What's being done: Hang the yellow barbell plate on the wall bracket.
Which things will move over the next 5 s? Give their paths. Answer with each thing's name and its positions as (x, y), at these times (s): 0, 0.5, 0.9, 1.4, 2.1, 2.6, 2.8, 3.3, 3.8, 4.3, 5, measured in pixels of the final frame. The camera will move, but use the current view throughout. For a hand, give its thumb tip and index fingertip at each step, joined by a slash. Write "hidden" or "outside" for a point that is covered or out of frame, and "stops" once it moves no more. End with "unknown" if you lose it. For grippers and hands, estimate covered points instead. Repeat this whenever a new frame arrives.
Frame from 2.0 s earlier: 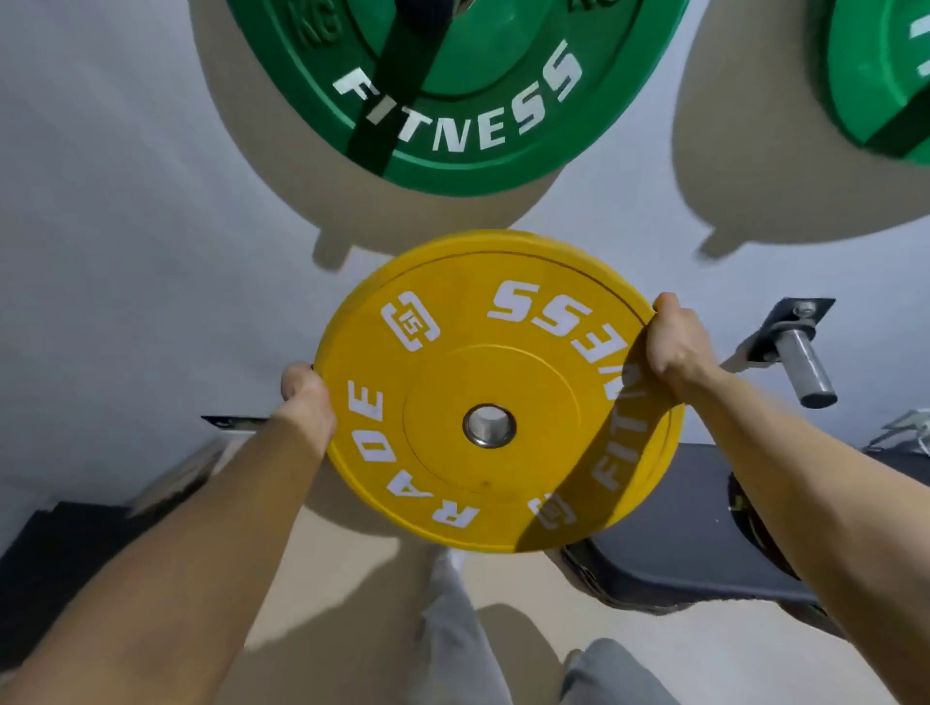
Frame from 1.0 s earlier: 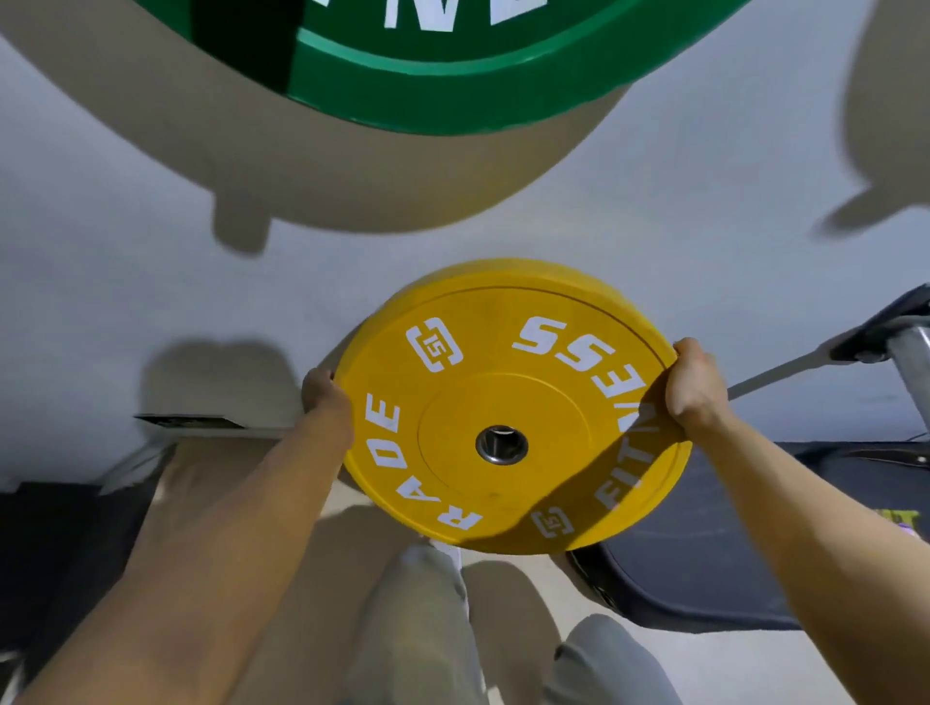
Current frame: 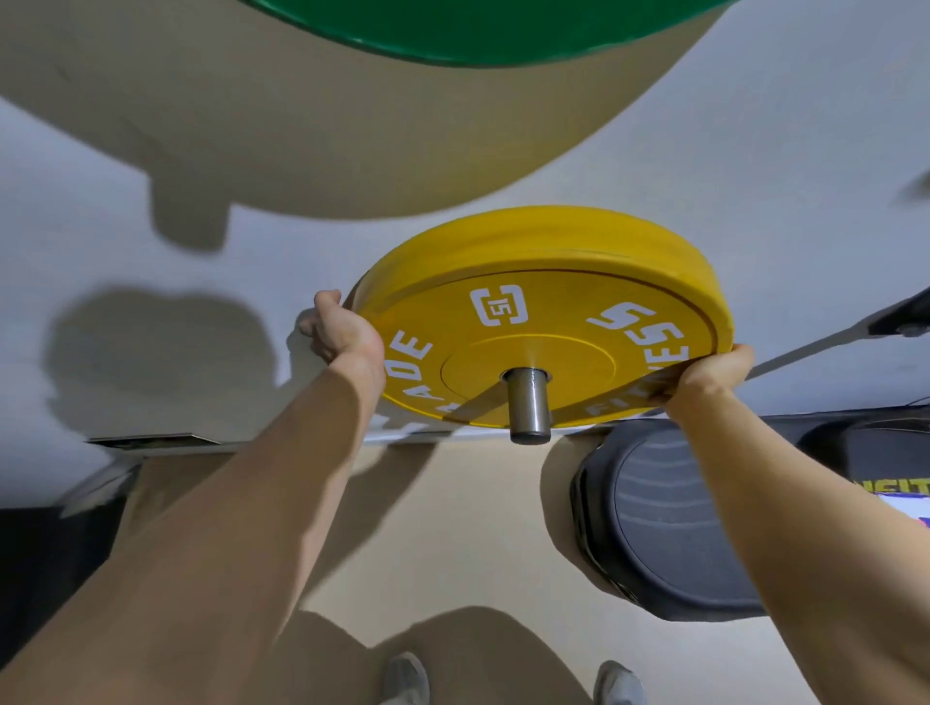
yellow 15 kg barbell plate: (535, 327) (530, 327) (527, 330) (527, 328) (520, 327) (520, 327) (520, 327) (520, 327) (523, 327) (520, 329) (502, 318)
left hand: (331, 295)/(335, 319) (415, 277)/(422, 237) (426, 298)/(427, 240) (438, 294)/(456, 199) (352, 357)/(354, 276) (341, 307)/(356, 313) (349, 305)/(370, 321) (340, 321)/(368, 334) (348, 305)/(366, 321) (359, 292)/(337, 304) unknown
right hand: (728, 342)/(693, 345) (725, 331)/(704, 330) (725, 283)/(697, 302) (662, 279)/(655, 277) (732, 302)/(707, 290) (745, 306)/(706, 326) (744, 301)/(693, 324) (736, 286)/(691, 309) (740, 305)/(697, 318) (746, 295)/(755, 306) unknown

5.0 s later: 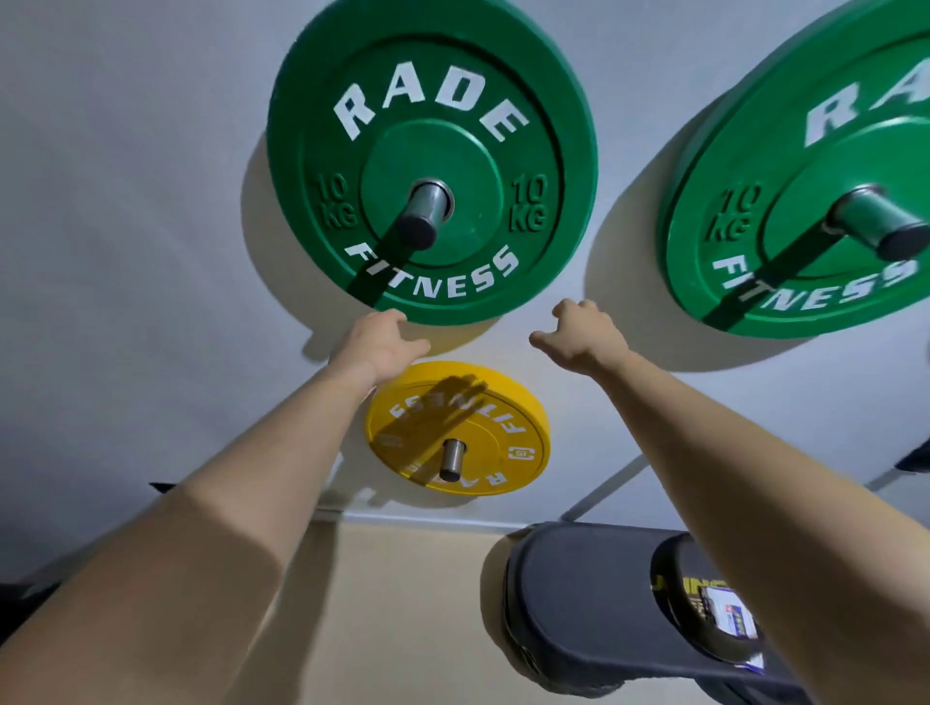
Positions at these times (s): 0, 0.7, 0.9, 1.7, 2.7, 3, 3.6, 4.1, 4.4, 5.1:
left hand: (427, 341)/(402, 314) (461, 509)/(403, 389) outside/(518, 507) unknown
right hand: (534, 334)/(559, 316) (688, 491)/(747, 401) outside unknown

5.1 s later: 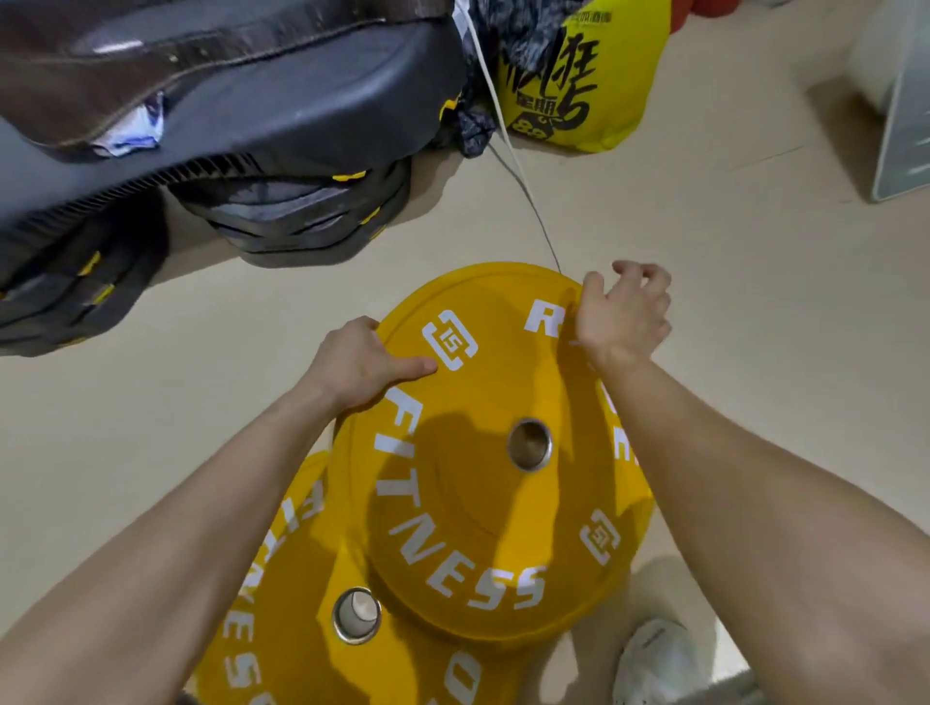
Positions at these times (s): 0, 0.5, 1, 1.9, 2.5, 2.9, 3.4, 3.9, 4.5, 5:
yellow 15 kg barbell plate: (509, 448) (521, 500) (493, 558) (314, 283) (356, 270) (358, 288) (283, 305) hidden hidden hidden
left hand: (446, 362)/(390, 345) (459, 417)/(403, 372) (415, 454)/(352, 444) (278, 262)/(222, 182) (141, 247)/(198, 283) (149, 306)/(186, 316) (5, 327)/(38, 336) unknown
right hand: (597, 278)/(613, 271) (508, 267)/(518, 301) (465, 267)/(494, 307) (439, 85)/(449, 139) (547, 159)/(531, 176) (571, 212)/(552, 242) (596, 173)/(565, 195) unknown

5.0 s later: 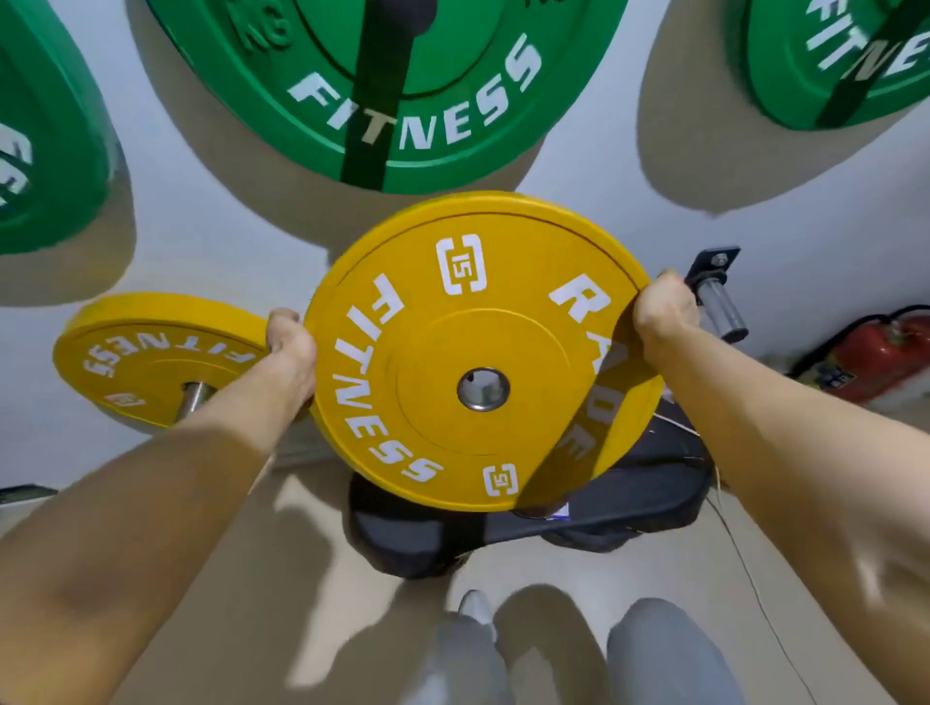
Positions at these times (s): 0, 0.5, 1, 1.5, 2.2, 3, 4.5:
yellow 15 kg barbell plate: (484, 360) (473, 355) (464, 365) (461, 356) (456, 325) (455, 308) (456, 304)
left hand: (298, 318)/(308, 330) (323, 304)/(338, 316) (333, 333)/(344, 338) (331, 372)/(336, 372) (351, 330)/(362, 337) (358, 301)/(347, 294) (367, 315)/(367, 273)
right hand: (673, 290)/(665, 293) (611, 292)/(605, 302) (577, 316)/(574, 314) (575, 331)/(573, 332) (562, 307)/(538, 320) (547, 282)/(544, 290) (542, 274)/(536, 290)

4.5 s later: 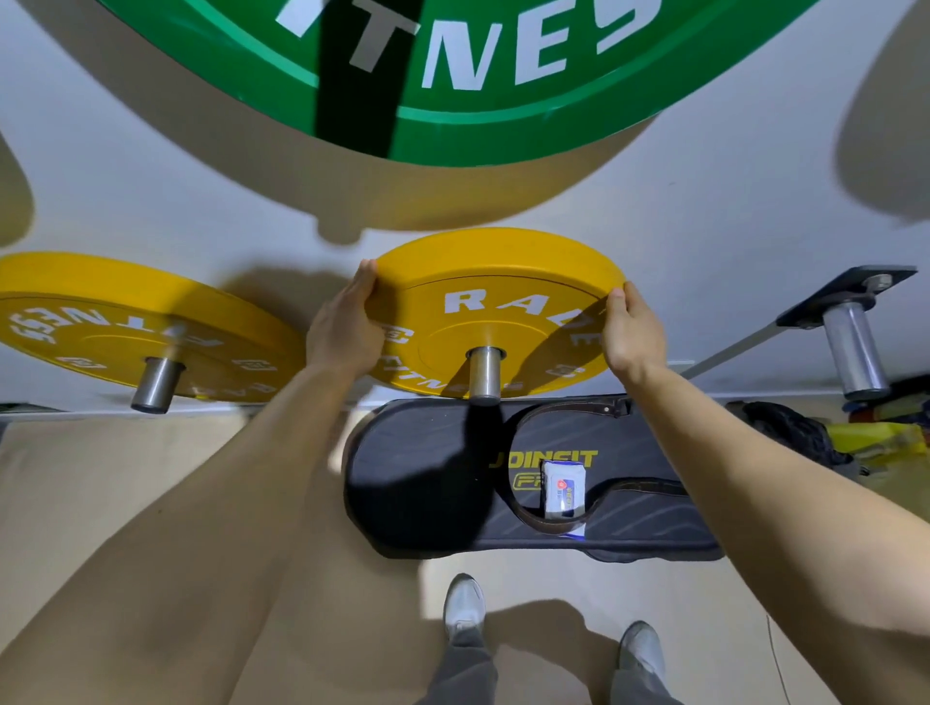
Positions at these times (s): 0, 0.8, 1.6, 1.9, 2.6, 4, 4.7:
yellow 15 kg barbell plate: (490, 317) (491, 318) (489, 315) (491, 313) (492, 321) (483, 334) (483, 334)
left hand: (365, 320)/(369, 257) (406, 261)/(381, 285) (351, 297)/(386, 325) (351, 301)/(384, 326) (360, 316)/(347, 329) unknown
right hand: (623, 289)/(606, 305) (647, 320)/(630, 320) (632, 319)/(610, 330) (634, 313)/(610, 331) (612, 293)/(622, 287) unknown

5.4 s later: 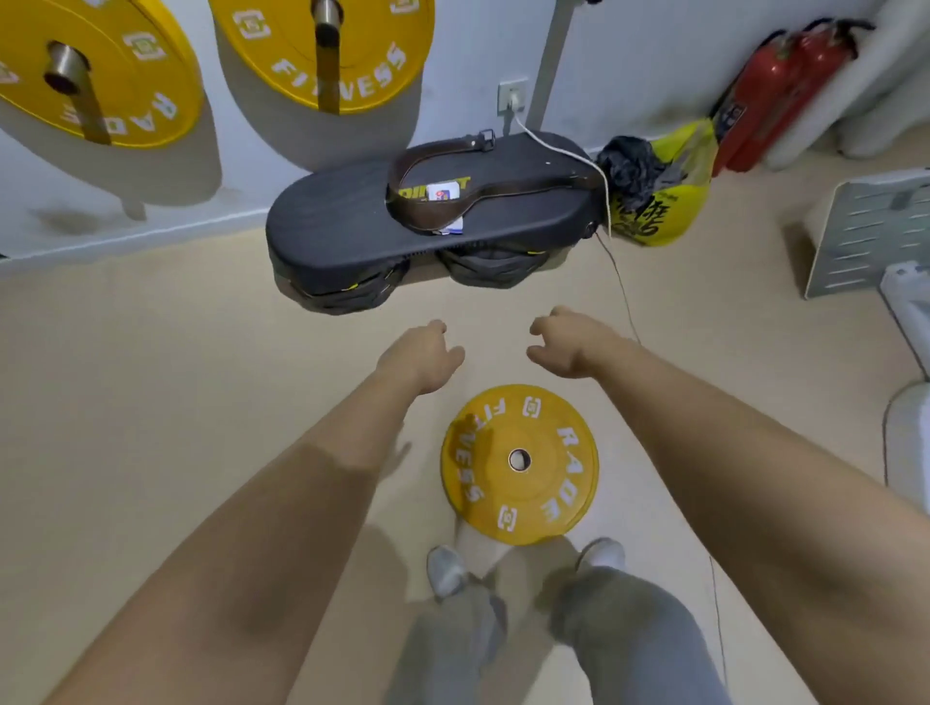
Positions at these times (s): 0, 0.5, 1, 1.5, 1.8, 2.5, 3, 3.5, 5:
yellow 15 kg barbell plate: (519, 464) (519, 464) (519, 461) (518, 464) (522, 460) (619, 508) (611, 512) (596, 480) (620, 471)
left hand: (457, 346)/(437, 326) (462, 401)/(453, 395) (458, 406)/(450, 416) (445, 417)/(446, 420) (456, 417)/(463, 424) (620, 483)/(590, 478) (515, 531)/(527, 532) (503, 516)/(521, 513) (423, 494)/(446, 482)
right hand: (529, 344)/(538, 329) (501, 397)/(507, 392) (483, 403)/(479, 392) (470, 403)/(475, 396) (479, 410)/(480, 397) (652, 480)/(644, 457) (663, 443)/(660, 463) (642, 420)/(641, 430) (782, 350)/(794, 397)

